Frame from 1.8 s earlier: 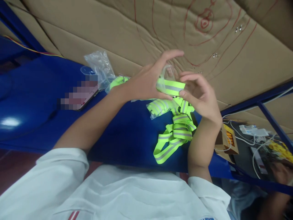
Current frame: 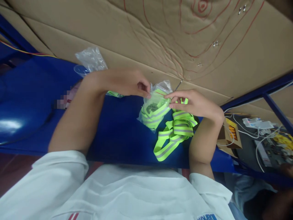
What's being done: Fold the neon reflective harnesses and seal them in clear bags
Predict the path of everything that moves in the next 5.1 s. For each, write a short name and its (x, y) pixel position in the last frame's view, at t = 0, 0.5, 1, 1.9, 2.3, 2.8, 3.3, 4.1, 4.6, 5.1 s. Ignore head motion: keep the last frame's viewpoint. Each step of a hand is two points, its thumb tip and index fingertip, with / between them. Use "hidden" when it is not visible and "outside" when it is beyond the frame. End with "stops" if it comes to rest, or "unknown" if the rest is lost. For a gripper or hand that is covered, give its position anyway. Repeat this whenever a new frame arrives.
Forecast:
folded neon reflective harness: (155, 112) (144, 105) (151, 102) (140, 106) (140, 106) (139, 107) (139, 106) (144, 105) stops
clear zip bag: (154, 109) (145, 103) (151, 99) (140, 103) (140, 104) (140, 105) (139, 105) (144, 104) stops
left hand: (151, 96)/(145, 96) (152, 90)/(148, 91) (153, 82)/(151, 81) (149, 101)/(153, 93) (155, 99)/(152, 97) (152, 95)/(151, 97) (150, 89)/(151, 94) (155, 90)/(155, 92) (152, 92)/(152, 94) (152, 93)/(153, 94)
right hand: (168, 107)/(164, 101) (163, 112)/(158, 108) (173, 95)/(166, 98) (155, 97)/(156, 96) (156, 98)/(157, 98) (153, 98)/(157, 99) (155, 95)/(157, 96) (162, 97)/(161, 96) (161, 98)/(159, 98) (158, 98)/(158, 97)

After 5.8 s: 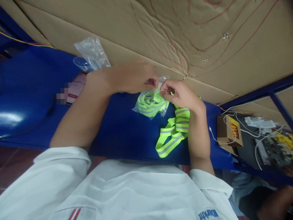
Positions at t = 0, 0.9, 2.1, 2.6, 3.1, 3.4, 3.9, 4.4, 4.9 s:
folded neon reflective harness: (149, 104) (152, 106) (150, 103) (136, 85) (136, 90) (135, 88) (135, 83) stops
clear zip bag: (149, 101) (152, 102) (150, 99) (136, 83) (136, 88) (135, 76) (136, 78) stops
neon harness with black buckle: (175, 130) (175, 130) (175, 130) (175, 130) (175, 130) (175, 130) (183, 128) (190, 123) (194, 130)
left hand: (157, 86)/(156, 91) (151, 84)/(152, 88) (153, 77)/(151, 80) (141, 60)/(141, 54) (151, 76)/(150, 77) (151, 93)/(151, 88) (169, 104)/(169, 102) (161, 133)/(164, 133) (162, 133)/(167, 119)
right hand: (162, 95)/(163, 96) (161, 93)/(163, 94) (165, 91)/(164, 87) (192, 88)/(188, 90) (188, 90)/(185, 93) (189, 90)/(187, 94) (185, 125)/(180, 118) (190, 119)/(186, 114) (197, 120)/(191, 118)

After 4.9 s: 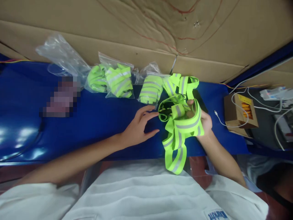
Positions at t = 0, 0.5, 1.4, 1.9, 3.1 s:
neon harness with black buckle: (180, 127) (175, 125) (152, 118) hidden hidden
left hand: (158, 128)/(159, 113) (157, 128)/(155, 118) (160, 121)/(163, 90) unknown
right hand: (194, 108)/(187, 106) (226, 111)/(218, 107) (175, 111)/(174, 106) unknown

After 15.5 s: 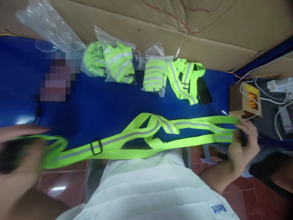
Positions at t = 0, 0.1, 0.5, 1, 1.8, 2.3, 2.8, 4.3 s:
neon harness with black buckle: (149, 136) (156, 134) (157, 130) (142, 125) (142, 129) (142, 127) (143, 125) (150, 117)
right hand: (195, 142)/(194, 125) (191, 136)/(190, 121) (192, 120)/(188, 109) (195, 114)/(194, 113) (208, 119)/(204, 111) unknown

